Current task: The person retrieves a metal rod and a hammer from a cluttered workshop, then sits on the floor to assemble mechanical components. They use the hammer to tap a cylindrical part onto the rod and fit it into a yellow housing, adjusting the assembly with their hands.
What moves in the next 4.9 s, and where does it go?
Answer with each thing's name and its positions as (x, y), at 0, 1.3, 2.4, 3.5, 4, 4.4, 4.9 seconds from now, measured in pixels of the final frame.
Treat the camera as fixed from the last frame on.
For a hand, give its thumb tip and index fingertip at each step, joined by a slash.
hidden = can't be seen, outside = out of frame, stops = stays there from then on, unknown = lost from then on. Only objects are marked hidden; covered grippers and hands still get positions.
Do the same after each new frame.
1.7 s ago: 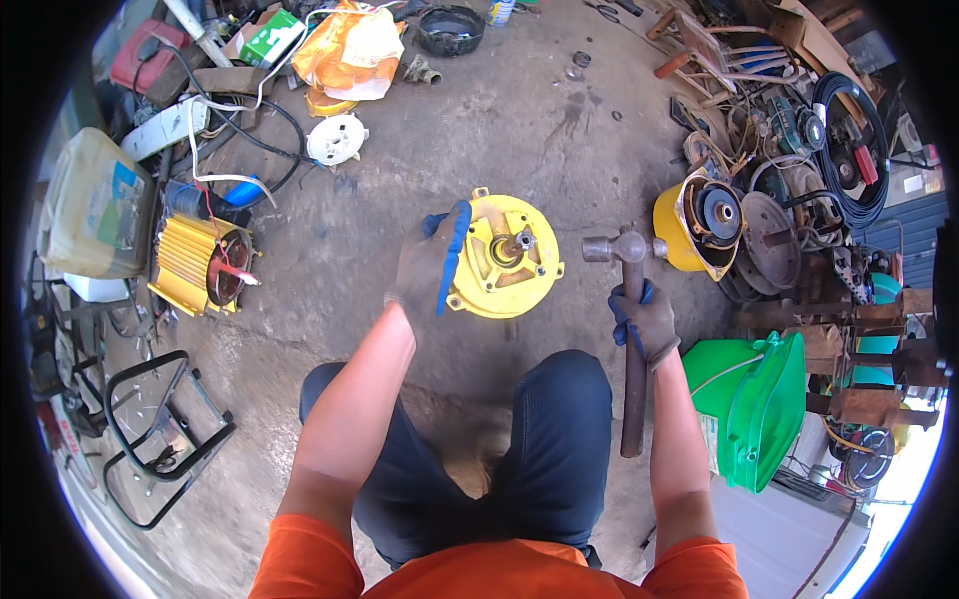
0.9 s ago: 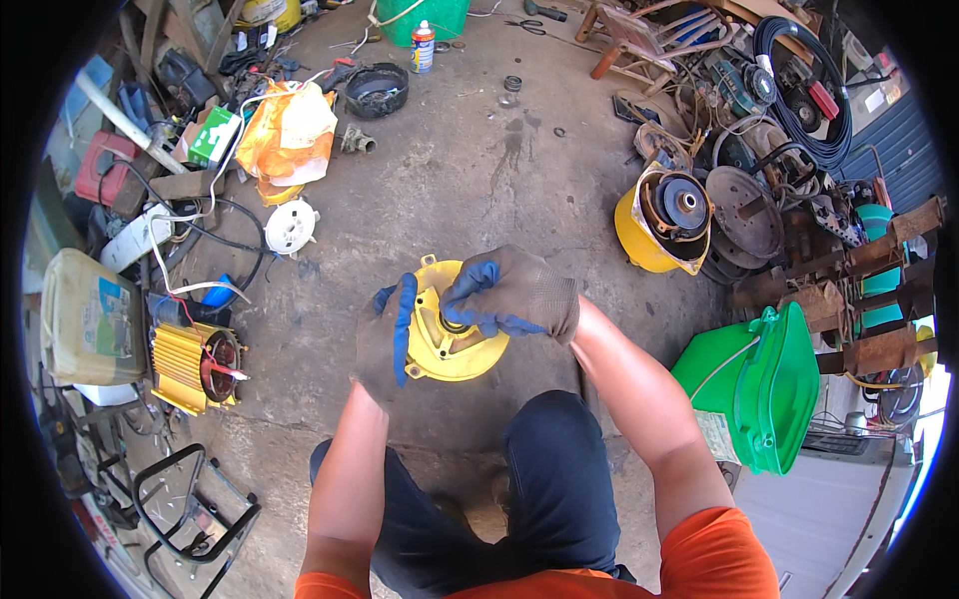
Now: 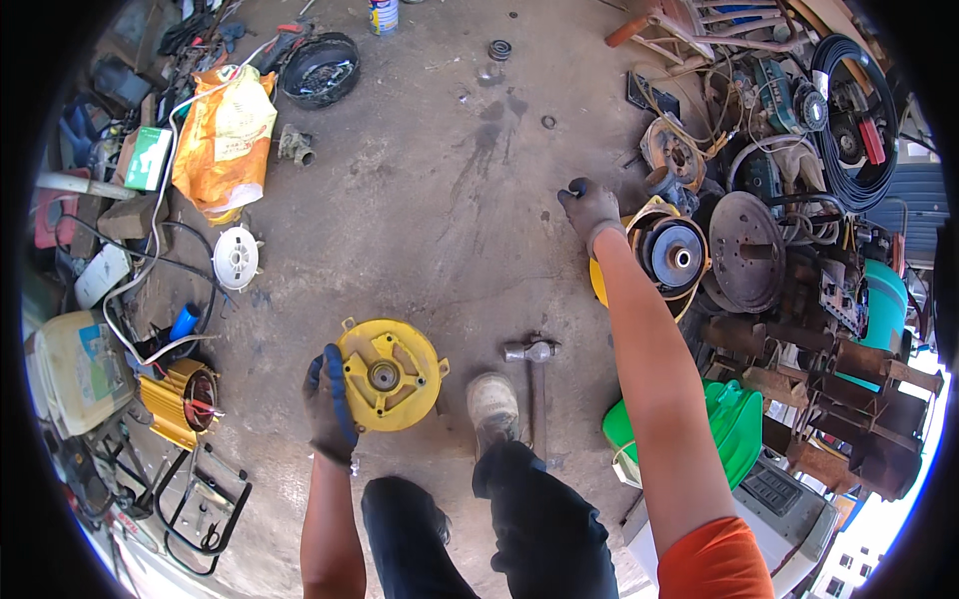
yellow motor end cover with rotor shaft: (385, 374) (379, 358) (377, 395) (370, 408) (374, 404) (378, 397) (373, 374)
black rubber seal ring: (548, 121) (403, 341) (365, 413) (362, 419) (369, 416) (373, 408) (365, 381)
left hand: (330, 356)/(343, 356) (326, 332)/(338, 327) (337, 371)/(346, 356) (366, 416)/(333, 357) (361, 405)/(333, 353) (344, 379)/(337, 354) (333, 365)/(344, 354)
right hand: (561, 195)/(571, 190) (433, 308)/(419, 315) (406, 405)/(384, 382) (377, 415)/(352, 376) (375, 398)/(356, 371) (408, 364)/(388, 329) (436, 382)/(444, 366)

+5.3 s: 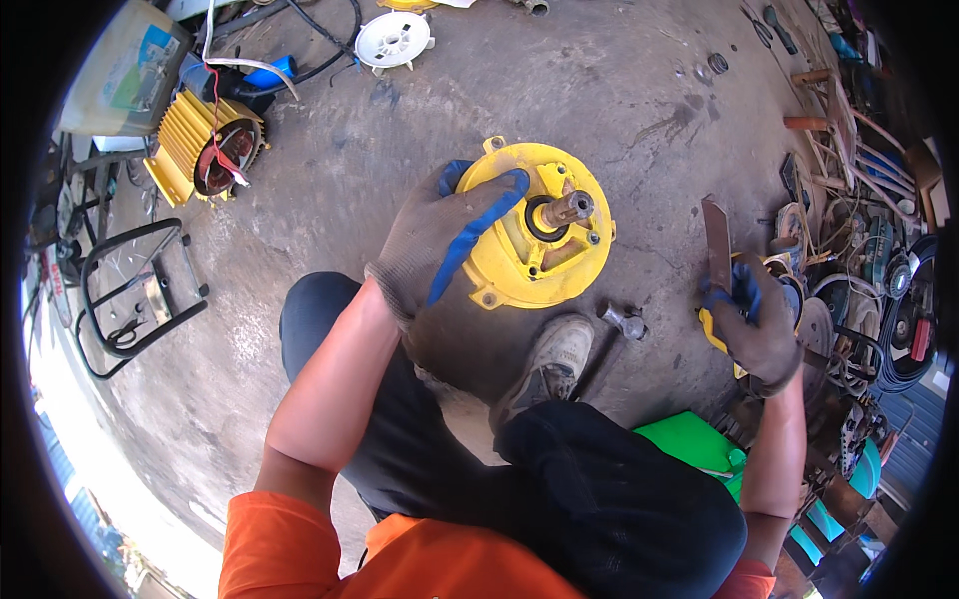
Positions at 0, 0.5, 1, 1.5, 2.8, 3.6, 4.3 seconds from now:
yellow motor end cover with rotor shaft: (536, 225) (543, 218) (538, 222) (534, 216) (538, 248) (519, 240) (517, 248)
black rubber seal ring: (545, 219) (553, 211) (548, 217) (545, 206) (552, 249) (529, 239) (532, 246)
rusty angle iron bar: (719, 258) (816, 150) (704, 265) (645, 200) (646, 258) (683, 225) (604, 227)
left hand: (512, 218)/(517, 170) (519, 186)/(525, 162) (518, 181)/(517, 169) (516, 195)/(514, 160) (538, 206)/(531, 206) (496, 213)/(522, 182) (512, 196)/(523, 187)
right hand: (711, 298)/(713, 283) (826, 244)/(810, 190) (727, 240)/(703, 181) (613, 197)/(619, 175) (605, 256)/(622, 244) (733, 213)/(715, 173) (612, 224)/(591, 180)

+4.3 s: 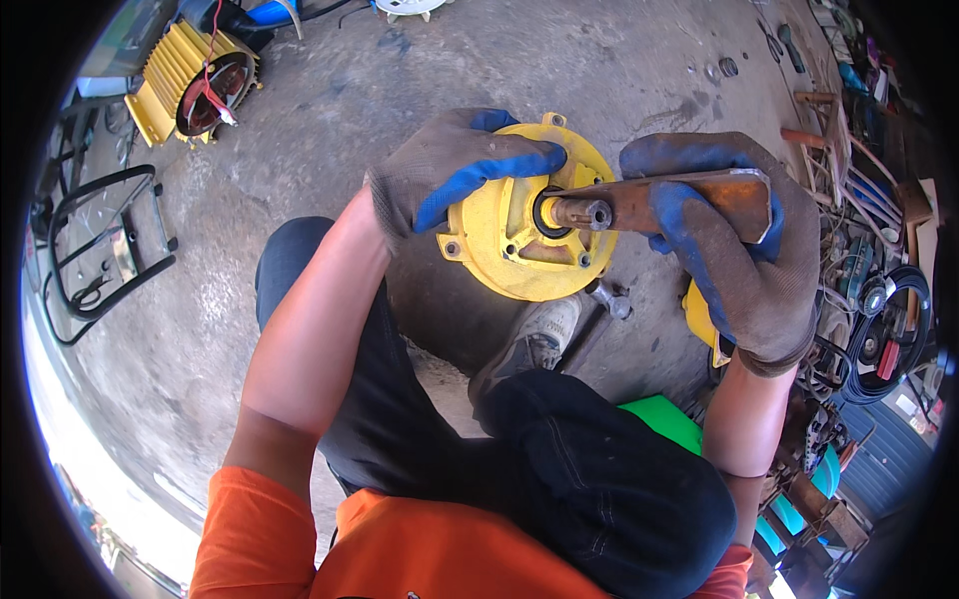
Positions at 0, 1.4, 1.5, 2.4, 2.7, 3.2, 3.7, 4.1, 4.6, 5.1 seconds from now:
yellow motor end cover with rotor shaft: (536, 213) (540, 220) (546, 219) (543, 220) (539, 223) (529, 195) (538, 197) (525, 202) (525, 192) (528, 183)
black rubber seal ring: (553, 213) (558, 221) (563, 220) (561, 218) (556, 227) (544, 190) (556, 195) (541, 205) (542, 192) (541, 182)
rusty angle iron bar: (667, 202) (681, 233) (684, 231) (657, 222) (649, 222) (658, 174) (671, 196) (663, 211) (670, 206) (666, 197)
left hand: (543, 157)/(546, 150) (558, 184)/(567, 155) (546, 200)/(575, 160) (532, 183)/(568, 163) (500, 131)/(513, 104) (483, 171)/(530, 148) (483, 155)/(537, 143) (523, 219)/(547, 155) (523, 221)/(541, 157) (520, 202)/(545, 159)
right hand: (676, 201)/(658, 153) (704, 251)/(678, 193) (713, 266)/(676, 199) (715, 233)/(635, 188) (691, 237)/(627, 183) (658, 180)/(631, 142) (672, 194)/(663, 163) (665, 206)/(656, 172) (662, 209)/(660, 183) (647, 204)/(646, 178)

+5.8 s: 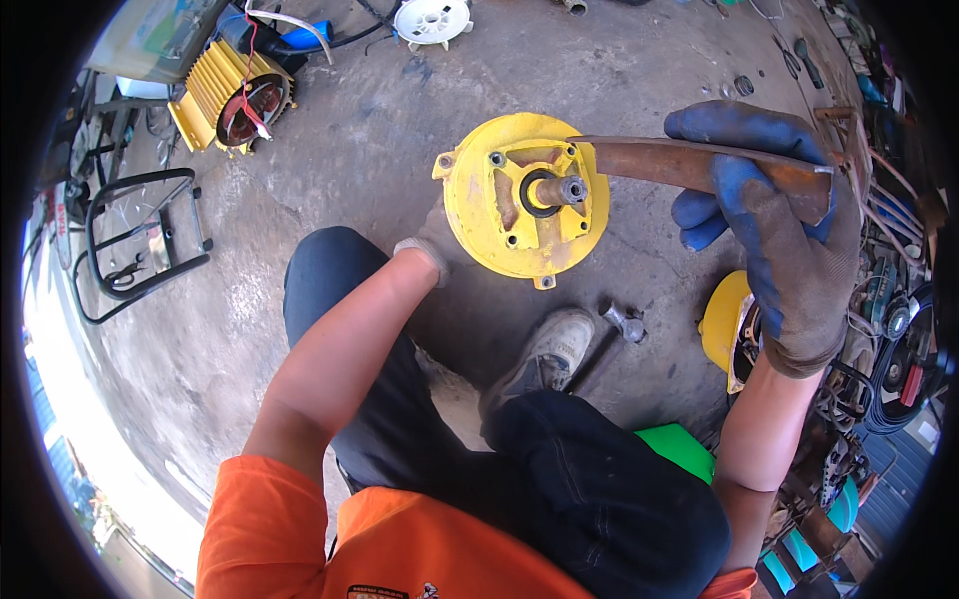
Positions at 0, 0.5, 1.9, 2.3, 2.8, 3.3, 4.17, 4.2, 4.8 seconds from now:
yellow motor end cover with rotor shaft: (527, 195) (552, 215) (479, 194) (467, 198) (487, 174) (447, 150) (466, 180) (471, 183) (483, 180)
black rubber seal ring: (539, 193) (572, 217) (486, 189) (488, 179) (490, 167) (440, 139) hidden hidden hidden
rusty angle iron bar: (701, 168) (640, 218) (550, 143) (468, 141) (614, 35) (630, 201) (606, 214) (608, 219) (601, 226)
left hand: (494, 163)/(532, 146) (520, 153)/(562, 158) (467, 143)/(486, 128) (452, 156)/(462, 137) (472, 161)/(472, 139) (457, 163)/(455, 142) (467, 209)/(472, 193) (471, 209)/(476, 194) (486, 211)/(487, 197)
right hand: (735, 161)/(703, 127) (680, 220)/(619, 204) (608, 188)/(589, 128) (560, 136)/(526, 115) (743, 102)/(717, 73) (664, 208)/(649, 202) (603, 253)/(633, 247) (605, 254)/(634, 249) (497, 231)/(503, 144)

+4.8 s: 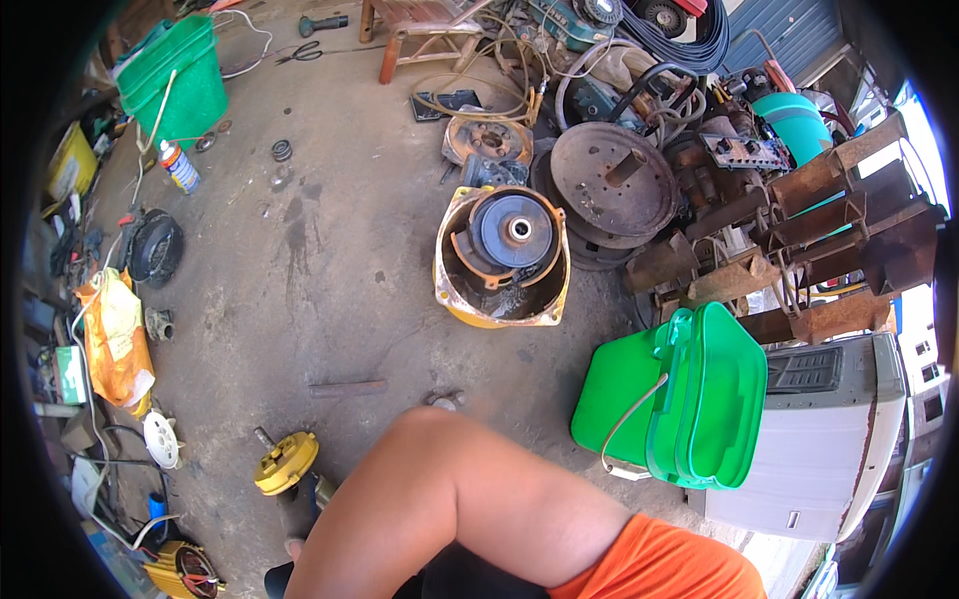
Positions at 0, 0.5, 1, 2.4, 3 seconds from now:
right hand: outside/(204, 588) outside outside unknown

